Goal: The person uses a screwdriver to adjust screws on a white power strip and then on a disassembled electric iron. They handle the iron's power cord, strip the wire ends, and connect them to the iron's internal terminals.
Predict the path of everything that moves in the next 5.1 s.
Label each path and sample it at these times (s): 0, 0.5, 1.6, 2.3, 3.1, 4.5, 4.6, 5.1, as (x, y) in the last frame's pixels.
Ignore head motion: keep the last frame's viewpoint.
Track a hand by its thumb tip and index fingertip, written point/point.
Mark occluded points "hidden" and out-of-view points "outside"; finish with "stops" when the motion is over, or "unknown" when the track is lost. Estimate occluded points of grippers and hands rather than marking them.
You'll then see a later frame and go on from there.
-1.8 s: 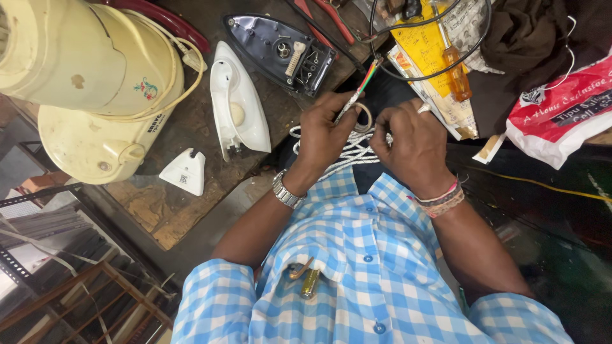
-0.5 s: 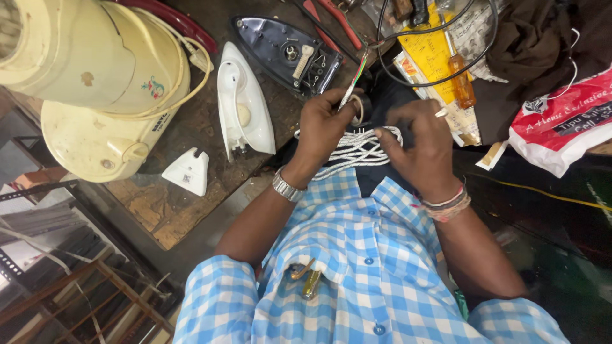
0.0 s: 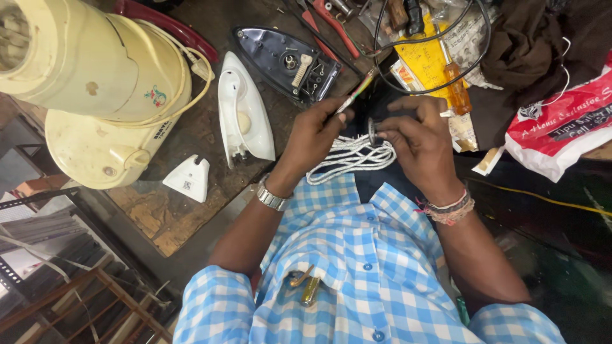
white braided power cord: (352, 153) (362, 153) (364, 149) (376, 147) (354, 149) (353, 127) (327, 120) (350, 135)
black electrical tape roll: (371, 131) (362, 134) (369, 129) (368, 136) (363, 141) (355, 122) (348, 113) (340, 111)
left hand: (346, 116)/(352, 97) (351, 131)/(358, 101) (360, 132)/(357, 114) (360, 147)/(362, 135) (359, 132)/(356, 119) (358, 133)/(346, 126) (356, 134)/(344, 127) (341, 122)/(329, 118)
right hand: (384, 131)/(382, 125) (377, 133)/(374, 129) (372, 129)/(369, 121) (368, 122)/(359, 109) (388, 162)/(372, 157) (352, 109)/(362, 81) (339, 113)/(346, 86) (351, 126)/(363, 93)

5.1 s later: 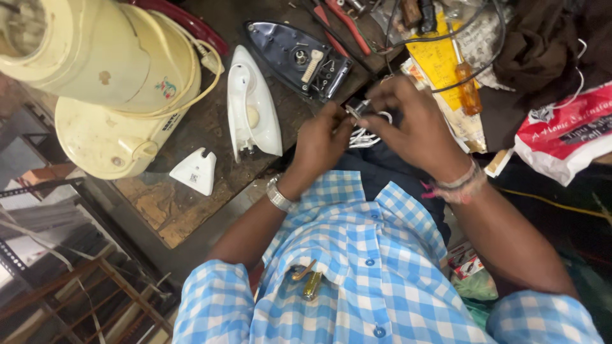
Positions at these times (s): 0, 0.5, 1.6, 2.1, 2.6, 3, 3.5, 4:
white braided power cord: (361, 136) (356, 112) (343, 114) (352, 137) (341, 117) (336, 116) (363, 114) (365, 112)
black electrical tape roll: (356, 111) (370, 114) (358, 116) (358, 118) (367, 126) (355, 102) (373, 118) (393, 129)
left hand: (353, 122)/(342, 117) (369, 132)/(356, 123) (372, 136)/(361, 137) (349, 119)/(351, 130) (374, 143)/(357, 145) (367, 127)/(359, 123) (354, 116)/(361, 132) (370, 123)/(373, 136)
right hand: (365, 126)/(378, 93) (373, 112)/(383, 91) (358, 115)/(366, 87) (367, 140)/(383, 104) (365, 113)/(372, 91) (360, 111)/(366, 78) (371, 130)/(388, 107) (421, 114)/(396, 87)

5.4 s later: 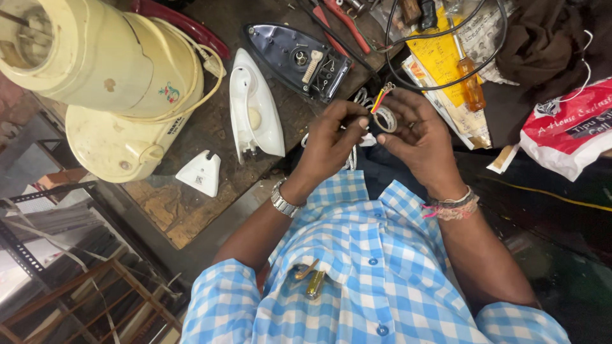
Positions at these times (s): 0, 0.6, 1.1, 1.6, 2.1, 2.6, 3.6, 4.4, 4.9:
white braided power cord: (363, 119) (357, 131) (349, 115) (356, 110) (368, 105) (355, 121) (349, 128) (349, 130) (355, 141)
black electrical tape roll: (384, 119) (380, 125) (377, 145) (376, 145) (606, 81) (573, 15) stops
cream ribbed cord sleeve: (312, 66) (312, 66) (312, 66) (312, 66) (312, 66) (312, 66) (312, 66) (309, 74) (342, 99)
left hand: (364, 121)/(364, 117) (358, 124)/(358, 119) (360, 139)/(357, 131) (368, 127)/(365, 127) (378, 132)/(375, 123) (333, 114)/(336, 113) (285, 98)/(281, 85) (312, 86)/(305, 75) (345, 109)/(345, 106)
right hand: (380, 139)/(392, 93) (369, 127)/(372, 107) (366, 144)/(366, 135) (378, 140)/(374, 143) (584, 81)/(591, 65) (384, 123)/(387, 104) (392, 134)/(391, 114) (389, 137)/(384, 120) (371, 139)/(367, 132)

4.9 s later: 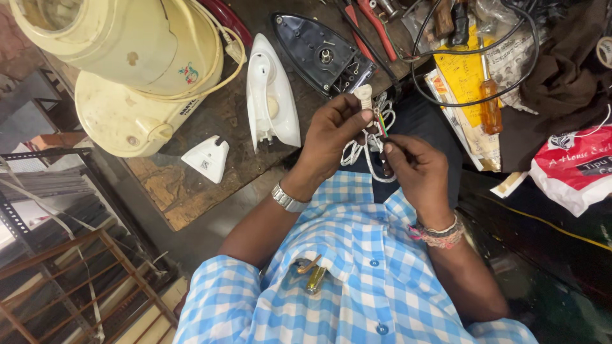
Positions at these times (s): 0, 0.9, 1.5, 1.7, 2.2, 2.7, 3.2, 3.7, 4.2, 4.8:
white braided power cord: (371, 145) (380, 145) (382, 143) (377, 140) (392, 116) (391, 117) (372, 134) (372, 131) (370, 136) (372, 143)
cream ribbed cord sleeve: (365, 101) (368, 111) (367, 107) (366, 105) (367, 113) (363, 107) (360, 109) (352, 102) (361, 109) (373, 121)
left hand: (367, 112)/(366, 109) (373, 120)/(373, 106) (375, 118)/(372, 108) (368, 111)/(368, 102) (366, 112)/(374, 114) (363, 107)/(366, 108) (364, 109)/(364, 105) (356, 103)/(354, 104) (365, 111)/(362, 106) (379, 131)/(380, 125)
right hand: (388, 146)/(384, 138) (394, 136)/(395, 129) (393, 138)/(395, 131) (395, 138)/(400, 132) (393, 132)/(397, 128) (384, 135)/(387, 124) (375, 154)/(397, 122) (377, 152)/(371, 145) (375, 152)/(370, 151) (378, 141)/(393, 116)

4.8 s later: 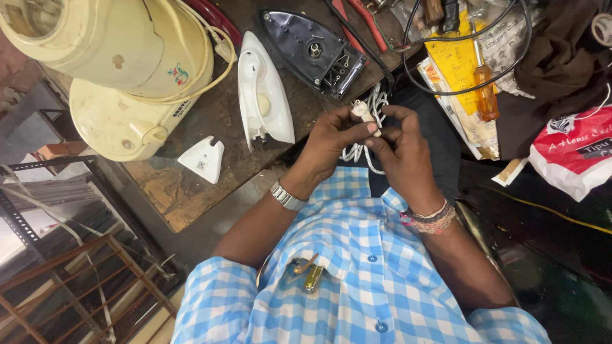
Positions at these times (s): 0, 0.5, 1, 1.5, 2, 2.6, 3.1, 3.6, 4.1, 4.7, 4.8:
white braided power cord: (365, 139) (367, 125) (368, 110) (357, 127) (358, 136) (357, 132) (359, 119) (364, 128) (358, 127) (351, 127) (352, 124)
cream ribbed cord sleeve: (366, 117) (400, 81) (364, 124) (324, 165) hidden hidden hidden hidden hidden hidden hidden
left hand: (372, 126)/(374, 120) (377, 157)/(381, 144) (357, 143)/(353, 113) (318, 87)/(325, 85) (355, 117)/(357, 111) (349, 117)/(347, 115) (341, 119)/(337, 118) (358, 133)/(356, 133) (343, 116)/(339, 113) (329, 103)/(322, 102) (328, 103)/(321, 104)
right hand: (371, 135)/(385, 110) (403, 100)/(391, 99) (364, 138)/(359, 130) (326, 186)/(329, 177) (374, 113)/(370, 105) (366, 124)/(364, 115) (353, 143)/(350, 139) (361, 120)/(363, 118) (369, 89)/(367, 77) (348, 86)/(350, 79) (346, 70)/(346, 62)

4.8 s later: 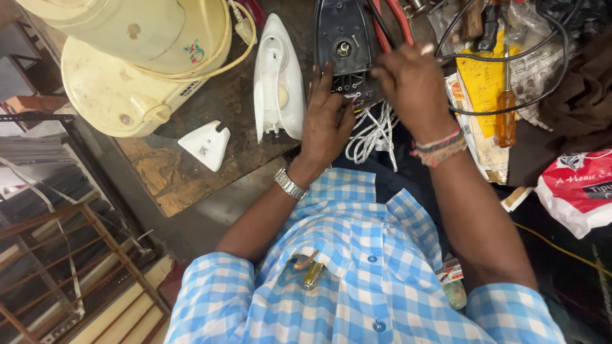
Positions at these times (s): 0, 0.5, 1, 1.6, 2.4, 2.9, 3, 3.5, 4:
left hand: (350, 106)/(343, 107) (347, 102)/(344, 100) (361, 110)/(358, 115) (351, 99)/(349, 107) (357, 114)/(353, 114) (358, 117)/(354, 122) (357, 120)/(352, 126) (356, 113)/(348, 114) (352, 96)/(344, 97)
right hand: (375, 75)/(377, 67) (377, 90)/(375, 82) (372, 112)/(371, 108) (369, 122)/(369, 116) (378, 113)/(379, 97) (368, 127)/(367, 119) (369, 128)/(368, 120) (372, 121)/(370, 110) (367, 39)/(362, 28)

